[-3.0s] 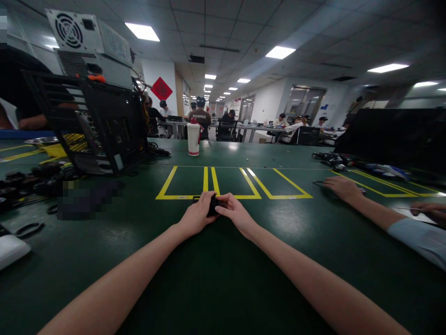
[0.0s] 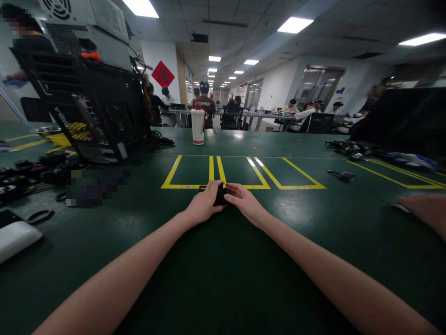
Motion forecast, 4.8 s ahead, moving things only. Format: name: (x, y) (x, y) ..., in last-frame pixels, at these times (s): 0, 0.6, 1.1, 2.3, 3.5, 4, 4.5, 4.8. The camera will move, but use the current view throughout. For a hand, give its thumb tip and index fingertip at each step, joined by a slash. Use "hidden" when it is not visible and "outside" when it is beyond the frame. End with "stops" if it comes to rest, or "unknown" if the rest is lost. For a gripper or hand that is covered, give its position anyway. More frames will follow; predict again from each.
black computer mouse: (220, 195) (221, 194) (220, 194) (213, 194) (56, 309) (155, 235) (200, 202) (217, 190)
left hand: (226, 205)/(225, 183) (225, 206)/(224, 183) (225, 205)/(224, 183) (225, 200)/(215, 188) (94, 312)/(110, 275) unknown
right hand: (227, 196)/(226, 186) (227, 200)/(227, 187) (228, 202)/(227, 189) (230, 209)/(229, 196) unknown

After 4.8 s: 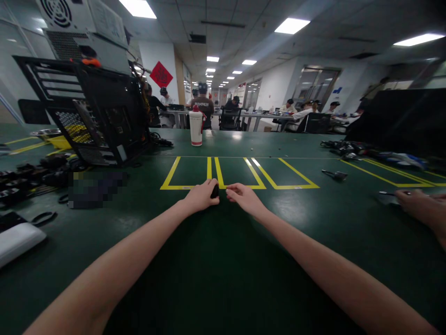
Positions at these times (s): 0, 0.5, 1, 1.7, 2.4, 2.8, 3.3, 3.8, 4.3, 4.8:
black computer mouse: (214, 191) (218, 202) (221, 211) stops
left hand: (219, 199)/(219, 187) (223, 211)/(223, 190) (223, 222)/(227, 198) stops
right hand: (226, 194)/(224, 191) (223, 206)/(222, 197) (226, 210)/(224, 201) (225, 216)/(223, 203) (224, 218)/(223, 205) (224, 221)/(224, 205) (224, 218)/(223, 205) (225, 214)/(223, 204) stops

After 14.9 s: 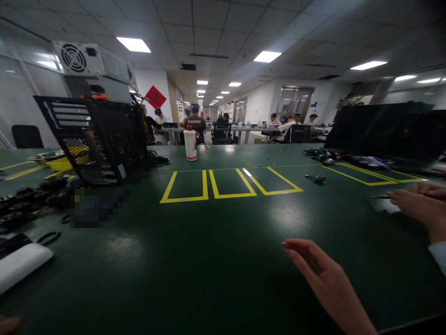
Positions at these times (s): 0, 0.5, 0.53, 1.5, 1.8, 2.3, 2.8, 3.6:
black computer mouse: hidden hidden hidden (216, 204) (217, 215) stops
right hand: (289, 256)/(285, 246) (293, 254)/(288, 247) (292, 254)/(287, 247) (219, 201)/(217, 197) (223, 215)/(221, 205) (221, 218)/(221, 209) (220, 217)/(219, 211) (221, 222)/(220, 209)

